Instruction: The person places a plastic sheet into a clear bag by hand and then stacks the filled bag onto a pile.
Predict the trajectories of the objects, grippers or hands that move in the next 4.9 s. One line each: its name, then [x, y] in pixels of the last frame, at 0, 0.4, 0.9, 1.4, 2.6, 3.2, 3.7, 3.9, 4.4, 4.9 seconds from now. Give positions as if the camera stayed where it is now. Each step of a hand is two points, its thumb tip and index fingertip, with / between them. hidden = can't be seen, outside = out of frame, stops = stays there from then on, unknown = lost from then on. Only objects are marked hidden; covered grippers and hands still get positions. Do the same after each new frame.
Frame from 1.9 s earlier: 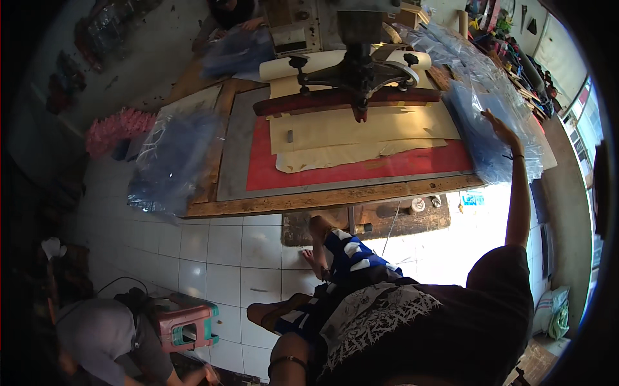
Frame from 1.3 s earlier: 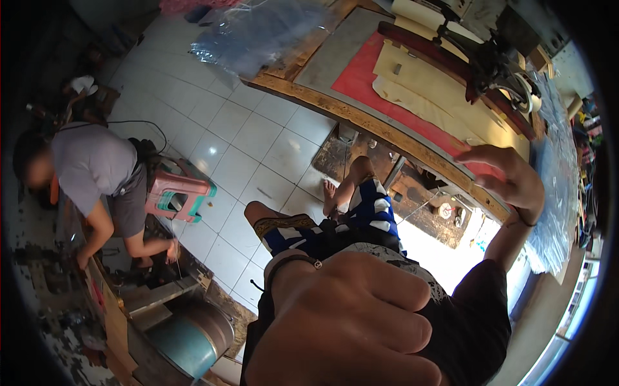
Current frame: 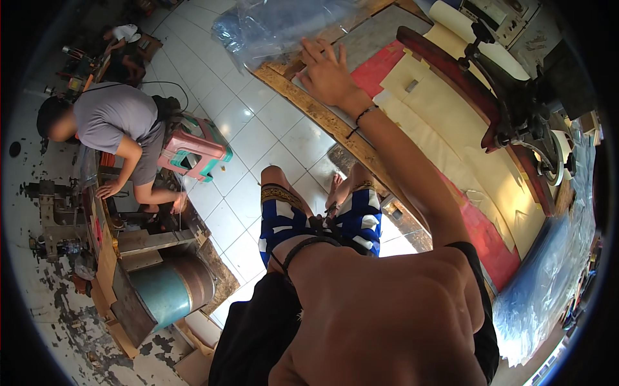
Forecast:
clear plastic bag: [290, 24] [290, 24] [293, 18] [297, 15] [323, 85] [317, 88] [307, 88] [308, 91] stops
left hand: [446, 354]/[461, 360] [482, 212]/[507, 207] [310, 76]/[308, 72] [311, 74]/[311, 71] [319, 65]/[314, 68] [314, 67]/[310, 71] [307, 66]/[307, 69] [307, 67]/[308, 69] [308, 66]/[308, 74] [307, 66]/[307, 76]
right hand: [301, 73]/[305, 50] [305, 68]/[309, 42] [309, 70]/[307, 41] [314, 70]/[310, 42] [353, 144]/[339, 127] [344, 147]/[342, 132] [341, 162]/[333, 130] [341, 163]/[333, 132] [345, 163]/[338, 151] [346, 163]/[341, 155]

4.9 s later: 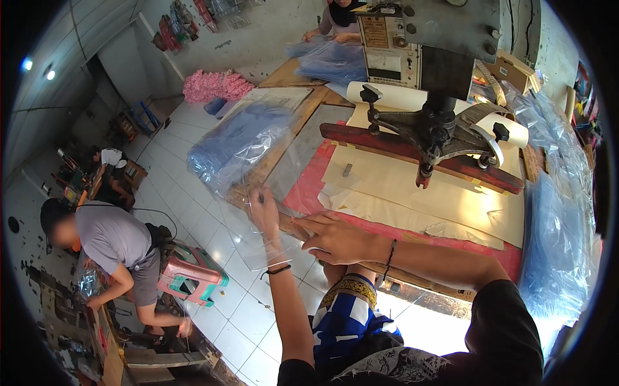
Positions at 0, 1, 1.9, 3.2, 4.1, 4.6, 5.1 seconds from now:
clear plastic bag: [274, 206] [274, 201] [280, 203] [263, 222] [278, 226] [287, 227] [294, 233]
left hand: [264, 185]/[267, 193] [265, 186]/[265, 191] [273, 184]/[272, 190] [261, 258]/[265, 257] [238, 264]/[255, 255] [258, 264]/[270, 256] [274, 263]/[274, 261]
right hand: [312, 255]/[308, 250] [313, 254]/[309, 250] [321, 252]/[315, 247] [314, 228]/[303, 215] [341, 199]/[337, 193] [333, 202]/[339, 202] [340, 195]/[344, 197]

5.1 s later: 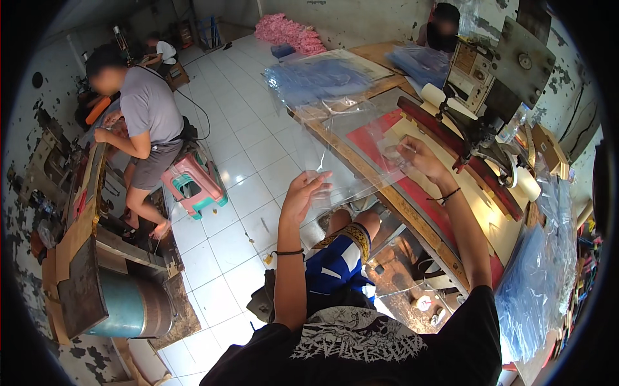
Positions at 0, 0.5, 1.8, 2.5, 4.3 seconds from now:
clear plastic bag: [350, 159] [342, 121] [343, 189] [356, 173] [387, 189]
left hand: [321, 176]/[320, 176] [306, 177]/[295, 150] [262, 173]/[277, 169] [261, 166]/[277, 164] [277, 170]/[287, 175]
right hand: [398, 149]/[398, 153] [409, 149]/[407, 137] [405, 150]/[400, 157] [421, 129]/[416, 137] [441, 136]/[458, 154]

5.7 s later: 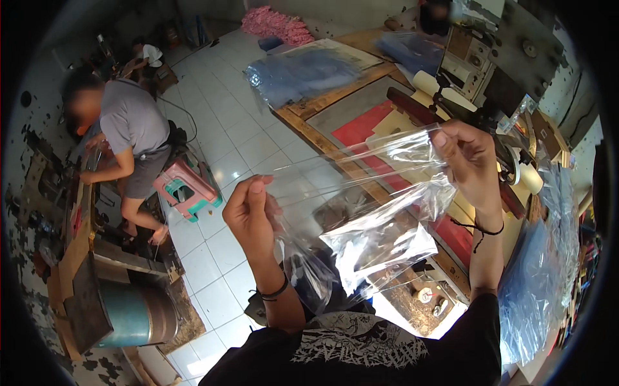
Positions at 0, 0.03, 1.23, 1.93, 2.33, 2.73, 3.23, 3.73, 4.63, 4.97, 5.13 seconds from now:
clear plastic bag: [358, 212] [359, 209] [331, 171] [335, 172] [350, 161] [350, 164] [350, 168] [338, 184] stops
left hand: [256, 178]/[270, 178] [253, 178]/[266, 176] [283, 165]/[282, 170] [278, 168]/[277, 172] [307, 168]/[299, 162] [310, 170]/[300, 165] [310, 178]/[289, 165] [363, 124]/[362, 115] [372, 131]/[370, 120] [372, 137]/[369, 127] [374, 136]/[371, 128]
right hand: [434, 136]/[428, 140] [433, 136]/[427, 139] [382, 152]/[385, 149] [394, 166]/[394, 170] [401, 134]/[400, 141] [400, 136]/[400, 140] [390, 150]/[399, 145] [379, 161]/[380, 164] [380, 178]/[390, 161] [385, 201]/[398, 169] [374, 189]/[391, 159]

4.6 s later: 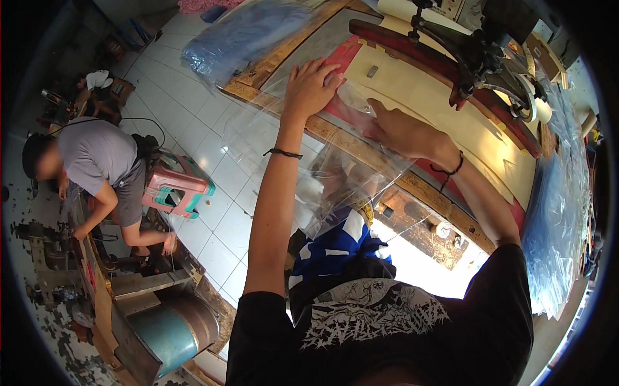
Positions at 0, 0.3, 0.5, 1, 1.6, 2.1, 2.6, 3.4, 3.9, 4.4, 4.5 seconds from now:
clear plastic bag: [314, 154] [314, 156] [317, 155] [332, 150] [327, 169] [343, 203] [334, 192] [345, 207] [352, 206] [296, 181] [273, 172]
left hand: [343, 78]/[338, 65] [346, 84]/[339, 73] [348, 83]/[342, 74] [310, 70]/[294, 52] [284, 131]/[269, 122] [319, 180]/[308, 175] [305, 165]/[306, 156] [323, 138]/[344, 143] [349, 162]/[353, 153] [228, 112]/[252, 109] [153, 110]/[190, 99]
right hand: [368, 135]/[374, 109] [379, 162]/[387, 119] [363, 149]/[375, 108] [364, 122]/[367, 109] [394, 126]/[394, 118] [388, 154]/[392, 135] [390, 140]/[391, 126] [370, 155]/[370, 146] [373, 139]/[363, 128] [369, 167]/[364, 150] [378, 161]/[376, 145]

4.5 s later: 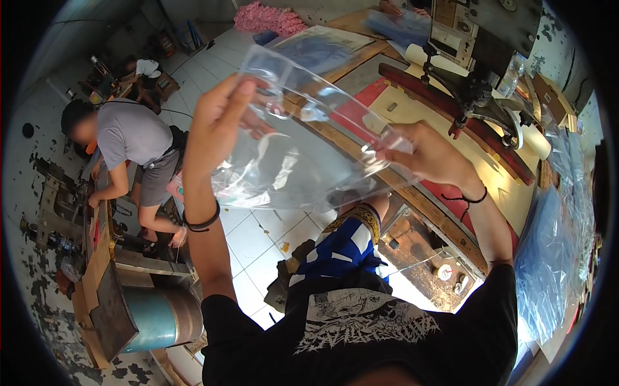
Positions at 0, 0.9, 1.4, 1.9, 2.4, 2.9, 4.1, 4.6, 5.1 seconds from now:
clear plastic bag: [309, 145] [358, 146] [385, 117] [354, 121] [356, 140] [354, 144] [351, 140] stops
left hand: [251, 82]/[268, 87] [264, 78]/[272, 76] [314, 112]/[318, 110] [303, 120]/[296, 110] [344, 146]/[333, 126] [322, 175]/[327, 180] [346, 121]/[337, 104] [394, 115]/[396, 104] [393, 111]/[391, 101]
right hand: [381, 156]/[381, 147] [434, 84]/[427, 75] [451, 63]/[443, 58] [398, 117]/[402, 105] [378, 147]/[380, 123] unknown

